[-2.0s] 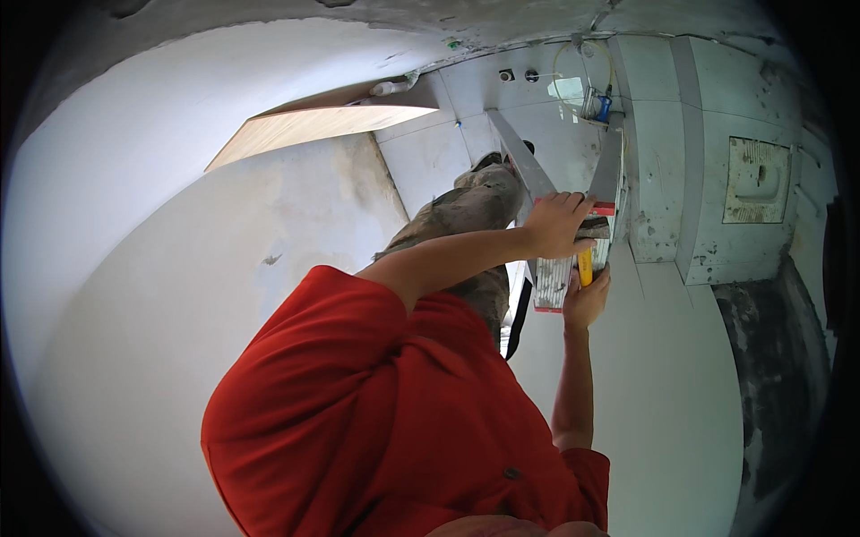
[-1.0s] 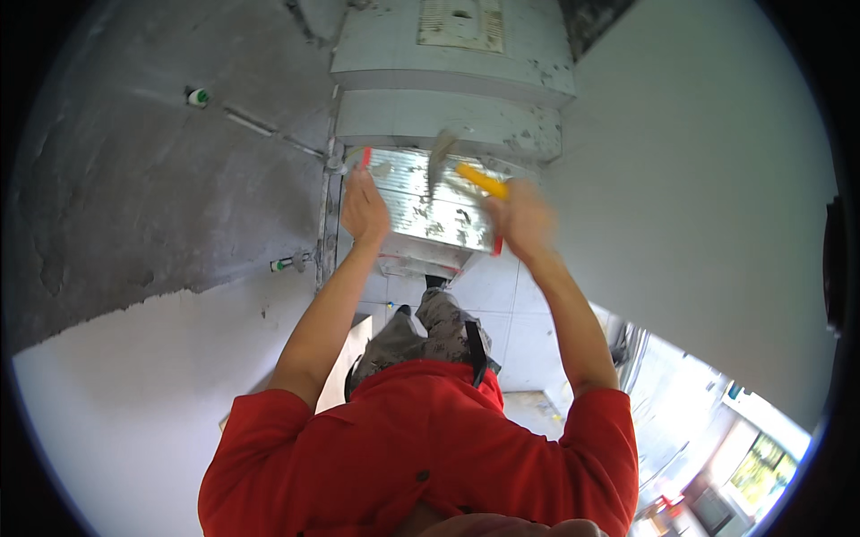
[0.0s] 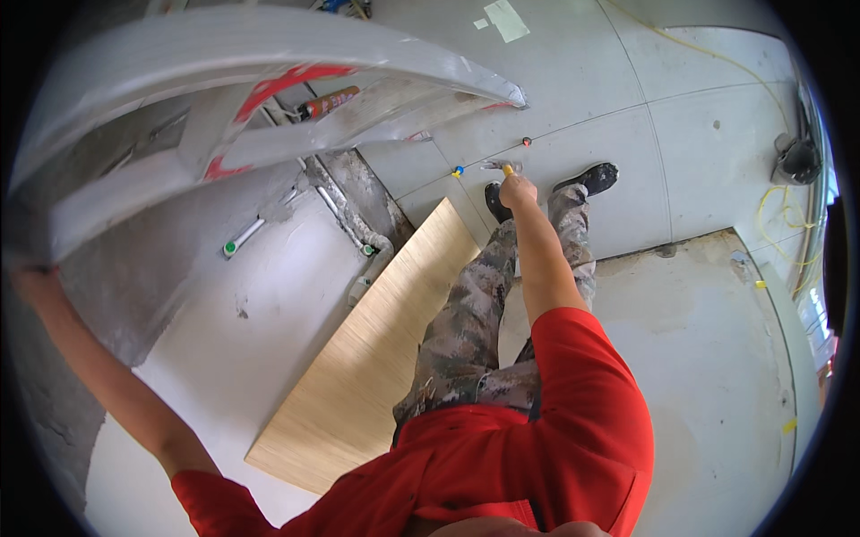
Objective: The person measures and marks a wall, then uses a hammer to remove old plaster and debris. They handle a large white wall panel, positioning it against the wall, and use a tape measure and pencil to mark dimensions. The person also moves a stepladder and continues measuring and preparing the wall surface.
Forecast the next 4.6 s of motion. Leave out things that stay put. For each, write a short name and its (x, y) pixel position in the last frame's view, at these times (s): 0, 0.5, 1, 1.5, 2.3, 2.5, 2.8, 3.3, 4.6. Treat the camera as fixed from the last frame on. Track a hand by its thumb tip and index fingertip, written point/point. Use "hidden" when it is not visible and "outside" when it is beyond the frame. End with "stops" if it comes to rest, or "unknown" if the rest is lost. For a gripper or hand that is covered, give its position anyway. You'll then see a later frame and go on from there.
yellow-handled claw hammer: (508, 170) (526, 183) hidden hidden hidden hidden hidden hidden hidden
left hand: (29, 210)/(30, 208) (50, 212)/(46, 201) (283, 149)/(297, 157) (792, 124)/(782, 136) unknown
right hand: (510, 184)/(512, 182) (571, 238)/(568, 234) (726, 306)/(721, 301) (814, 310)/(809, 300) unknown

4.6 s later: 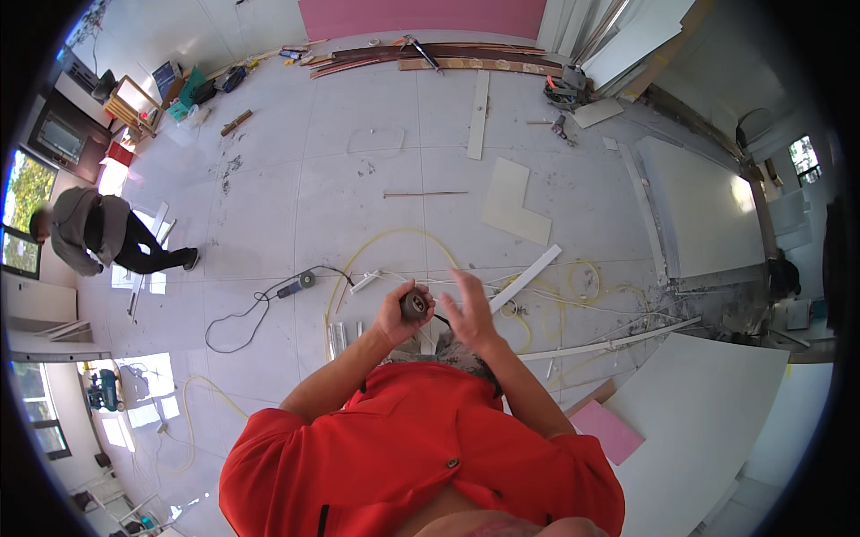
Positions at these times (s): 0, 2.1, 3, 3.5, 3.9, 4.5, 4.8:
long copper-coloured trim strip: hidden outside outside outside outside (296, 47) (235, 93)
grey tape measure: (414, 306) hidden (503, 32) (509, 41) (462, 18) (369, 46) (290, 72)
left hand: (404, 278)/(418, 285) outside/(484, 2) (501, 26)/(499, 32) (498, 33)/(501, 36) (449, 9)/(451, 12) (349, 37)/(357, 42) (271, 66)/(281, 67)
right hand: (445, 299)/(456, 272) outside/(630, 6) outside outside outside (338, 28)/(343, 31) (293, 52)/(298, 55)

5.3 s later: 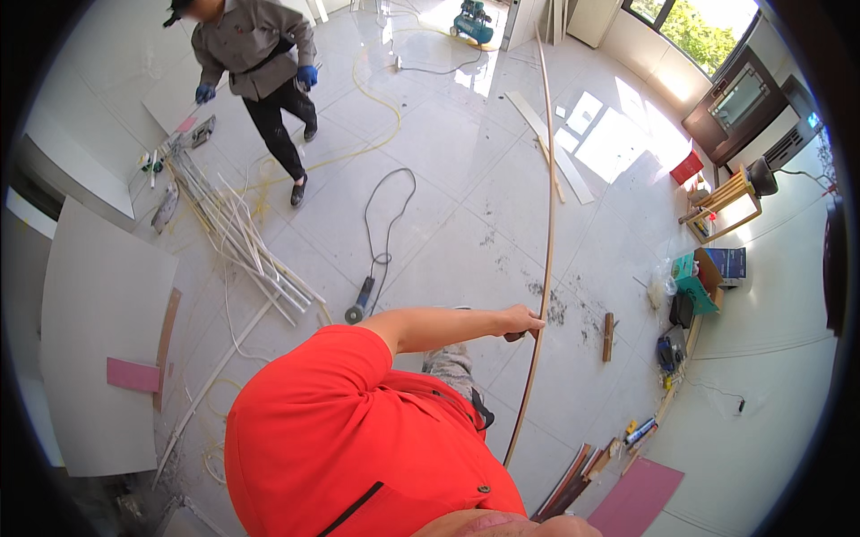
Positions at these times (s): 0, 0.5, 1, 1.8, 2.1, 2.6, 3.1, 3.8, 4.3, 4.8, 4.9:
long copper-coloured trim strip: (547, 282) (584, 222) (553, 207) (474, 216) (477, 219) (463, 232) (441, 269) (495, 163) stops
grey tape measure: (515, 336) hidden hidden hidden hidden hidden (428, 117) (469, 124) (512, 209) (513, 215) (503, 220)
left hand: (540, 324)/(538, 332) (472, 240)/(455, 229) (482, 159)/(479, 154) (452, 112)/(453, 106) (435, 127)/(433, 125) (410, 128)/(405, 128) (431, 136)/(419, 132) (470, 137)/(466, 130) (518, 206)/(519, 211) (520, 210)/(520, 210) (531, 196)/(532, 197)
right hand: (504, 464)/(493, 478) (554, 329)/(539, 342) (539, 217)/(531, 229) (502, 193)/(498, 199) (474, 221)/(473, 228) (454, 238)/(455, 245) (450, 258)/(452, 264) (459, 242)/(460, 247) (508, 203)/(524, 215) (507, 218)/(523, 216) (498, 229)/(508, 229)

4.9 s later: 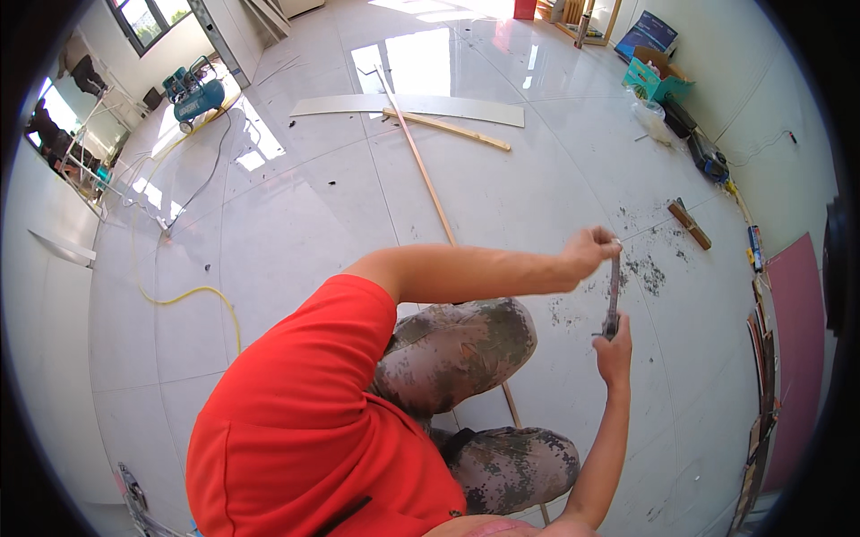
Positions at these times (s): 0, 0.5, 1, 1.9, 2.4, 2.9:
grey tape measure: (610, 328) (575, 466) (577, 443) (548, 340) (477, 259) (483, 256)
left hand: (617, 242)/(612, 238) (444, 142)/(436, 148) (453, 242)/(444, 234) (526, 254)/(539, 271) (469, 231)/(485, 243) (476, 229)/(493, 242)
right hand: (604, 340)/(612, 320) (579, 444)/(575, 450) (575, 430)/(570, 437) (547, 328)/(547, 336) unknown

